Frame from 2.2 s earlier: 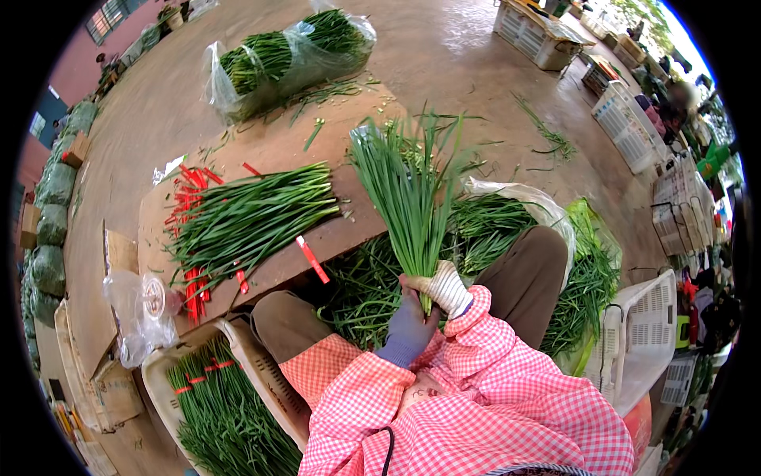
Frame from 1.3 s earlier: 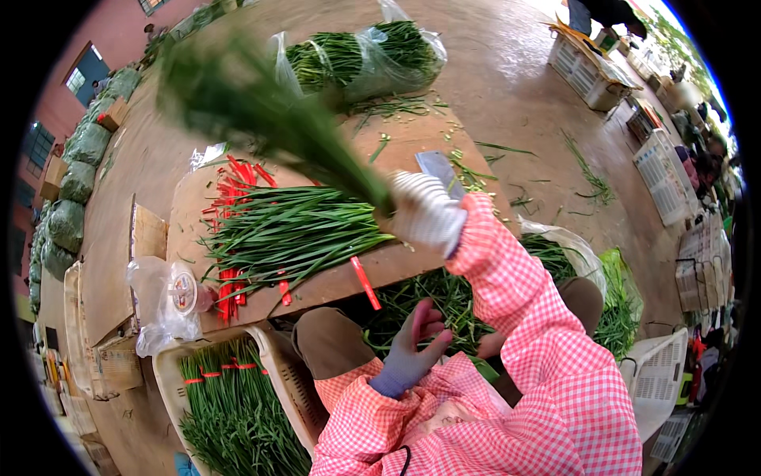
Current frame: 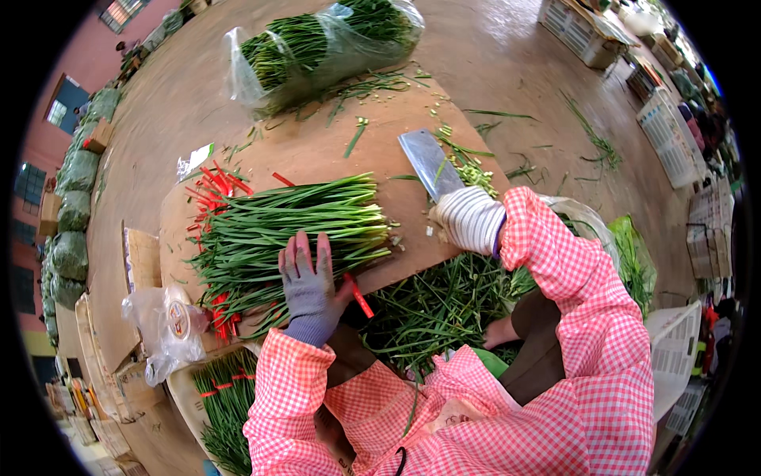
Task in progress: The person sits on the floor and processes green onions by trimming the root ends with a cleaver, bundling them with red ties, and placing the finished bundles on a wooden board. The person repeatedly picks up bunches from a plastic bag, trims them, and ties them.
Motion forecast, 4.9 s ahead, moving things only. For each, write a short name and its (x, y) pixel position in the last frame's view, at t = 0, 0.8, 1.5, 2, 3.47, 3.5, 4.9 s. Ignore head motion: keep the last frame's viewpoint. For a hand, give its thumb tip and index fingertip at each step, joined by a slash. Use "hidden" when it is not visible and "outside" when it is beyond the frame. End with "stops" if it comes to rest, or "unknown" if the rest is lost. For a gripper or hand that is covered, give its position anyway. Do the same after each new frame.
bunch of green onions: hidden hidden (532, 265) (555, 217) (526, 93) (522, 90) (350, 442)
left hand: (347, 282)/(322, 234) (495, 273)/(489, 268) (506, 281)/(499, 268) (550, 247)/(548, 243) (536, 166)/(486, 90) (536, 167)/(486, 86) (317, 456)/(307, 454)
right hand: (447, 228)/(451, 221) (540, 308)/(537, 307) (519, 319)/(516, 315) (529, 314)/(524, 313) (472, 197)/(453, 162) (474, 192)/(455, 156) (390, 352)/(393, 347)

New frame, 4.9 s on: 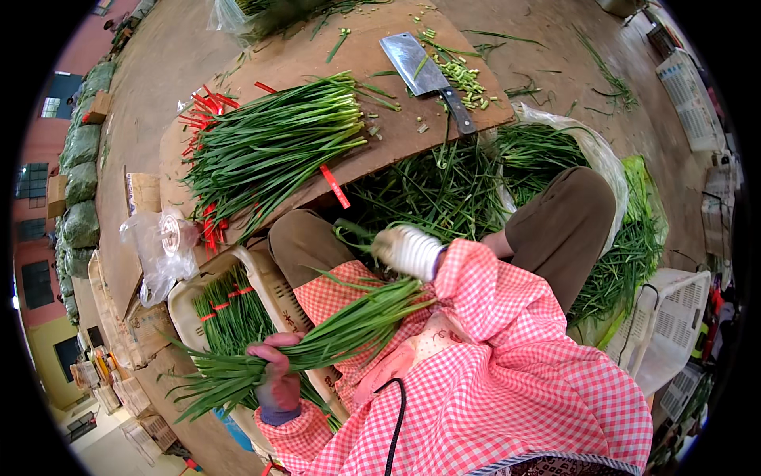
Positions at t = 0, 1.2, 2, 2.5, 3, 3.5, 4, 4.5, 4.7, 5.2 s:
bunch of green onions: (319, 345) (323, 291) (317, 299) (317, 301) (311, 306) (319, 302) (322, 301) (324, 299) (319, 295) (304, 287)
left hand: (282, 359)/(274, 357) (267, 318)/(261, 307) (262, 318)/(258, 308) (261, 318)/(256, 306) (264, 317)/(256, 298) (265, 325)/(261, 310) (267, 325)/(263, 310) (273, 329)/(273, 310) (265, 326)/(271, 307) (269, 320)/(264, 302)
right hand: (374, 254)/(378, 251) (406, 270)/(397, 243) (434, 247)/(426, 239) (381, 222)/(380, 222) (377, 260)/(383, 256) (444, 201)/(442, 205) (388, 242)/(391, 241) (393, 272)/(395, 240) (383, 251)/(384, 248) (375, 276)/(380, 267)

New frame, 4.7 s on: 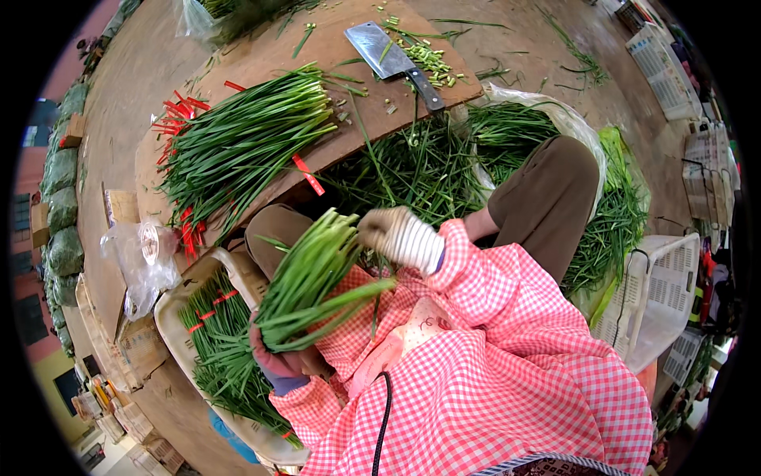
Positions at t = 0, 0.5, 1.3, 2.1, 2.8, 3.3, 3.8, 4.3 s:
bunch of green onions: (303, 292) (286, 285) (295, 288) (293, 286) (296, 285) (297, 287) (293, 291) (310, 318)
left hand: (251, 330)/(256, 309) (254, 322)/(249, 304) (270, 322)/(260, 308) (259, 318)/(260, 301) (256, 319)/(259, 302) (257, 320)/(259, 304) (256, 324)/(253, 307) (248, 323)/(245, 315)
right hand: (362, 236)/(363, 235) (356, 262)/(361, 254) (410, 239)/(417, 233) (337, 258)/(330, 238) (363, 239)/(365, 228) (352, 260)/(347, 248) (417, 201)/(419, 173) (364, 271)/(360, 269)

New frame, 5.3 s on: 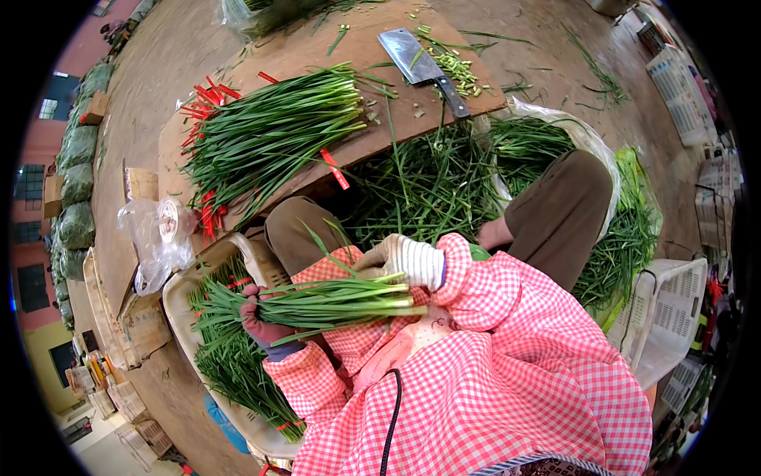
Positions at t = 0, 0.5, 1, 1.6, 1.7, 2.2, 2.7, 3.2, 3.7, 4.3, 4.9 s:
bunch of green onions: (314, 306) (317, 298) (316, 302) (324, 303) (321, 305) (322, 312) (318, 320) (310, 334) (300, 325) (299, 325) (304, 305)
left hand: (251, 300)/(248, 290) (251, 304)/(248, 304) (252, 310)/(249, 295) (265, 320)/(265, 302) (265, 325)/(266, 308) (269, 333)/(269, 315) (270, 340)/(271, 322) (265, 358)/(261, 342) (244, 349)/(239, 332) (267, 333)/(262, 314) (242, 328)/(235, 312)
right hand: (363, 276)/(354, 272) (433, 214)/(429, 216) (390, 265)/(381, 256) (446, 210)/(454, 212) (452, 199)/(454, 201) (401, 277)/(404, 279) (396, 296)/(392, 297) (393, 306)/(394, 305) (365, 288)/(361, 283) (310, 285)/(302, 276) (386, 264)/(386, 257)

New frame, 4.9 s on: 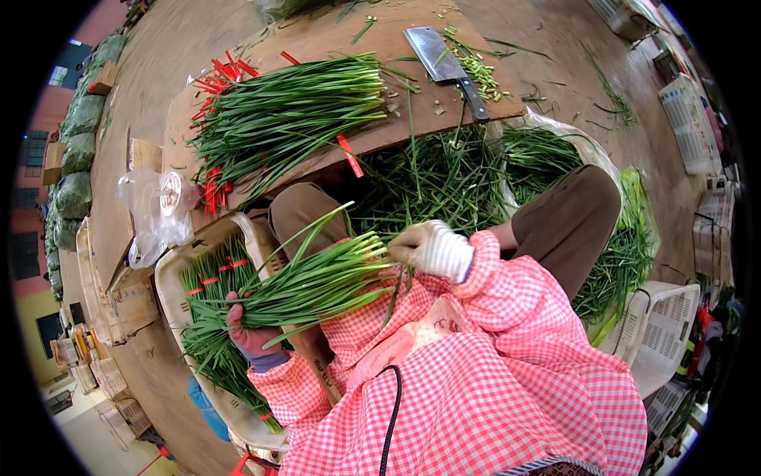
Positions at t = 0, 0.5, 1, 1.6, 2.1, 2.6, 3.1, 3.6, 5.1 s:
bunch of green onions: (303, 292) (303, 291) (306, 291) (297, 294) (319, 126) (404, 100) (380, 136) (386, 137) (388, 125)
left hand: (237, 310)/(231, 293) (242, 308)/(236, 293) (248, 303)/(243, 289) (230, 307)/(236, 278) (209, 220)/(219, 138) (408, 206)/(427, 187) (393, 194)/(419, 192) (413, 215)/(430, 203) (406, 201)/(422, 190)
right hand: (393, 257)/(393, 250) (375, 258)/(372, 255) (395, 248)/(393, 245) (404, 219)/(406, 190) (319, 212)/(313, 177) (390, 114)/(387, 104) (419, 200)/(428, 206) (424, 200)/(430, 204) (458, 198)/(465, 200)

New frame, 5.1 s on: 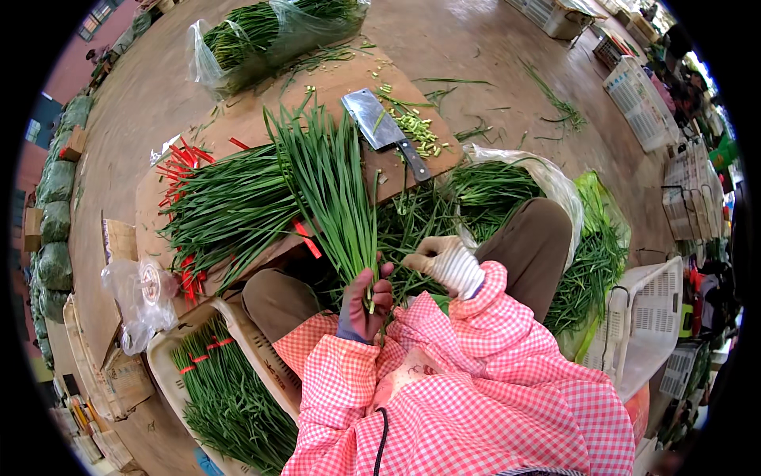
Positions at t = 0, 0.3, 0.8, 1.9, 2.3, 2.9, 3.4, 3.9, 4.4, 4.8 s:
bunch of green onions: (335, 202) (336, 208) (336, 205) (370, 197) (369, 202) (375, 204) (380, 186) (437, 178) (258, 141) (243, 173)
left hand: (363, 272)/(377, 258) (366, 277)/(376, 271) (370, 271)/(377, 268) (395, 281)/(383, 261) (397, 276)/(385, 262) (361, 268)/(391, 257) (410, 280)/(401, 263) (426, 288)/(399, 247) (225, 155)/(227, 136) (201, 194)/(170, 173)
right hand: (410, 261)/(418, 260) (376, 258)/(381, 255) (401, 249)/(406, 249) (376, 279)/(368, 275) (428, 251)/(432, 221) (399, 254)/(401, 263) (389, 272)/(401, 253) (430, 248)/(429, 244) (349, 207)/(346, 183) (292, 186)/(292, 180)

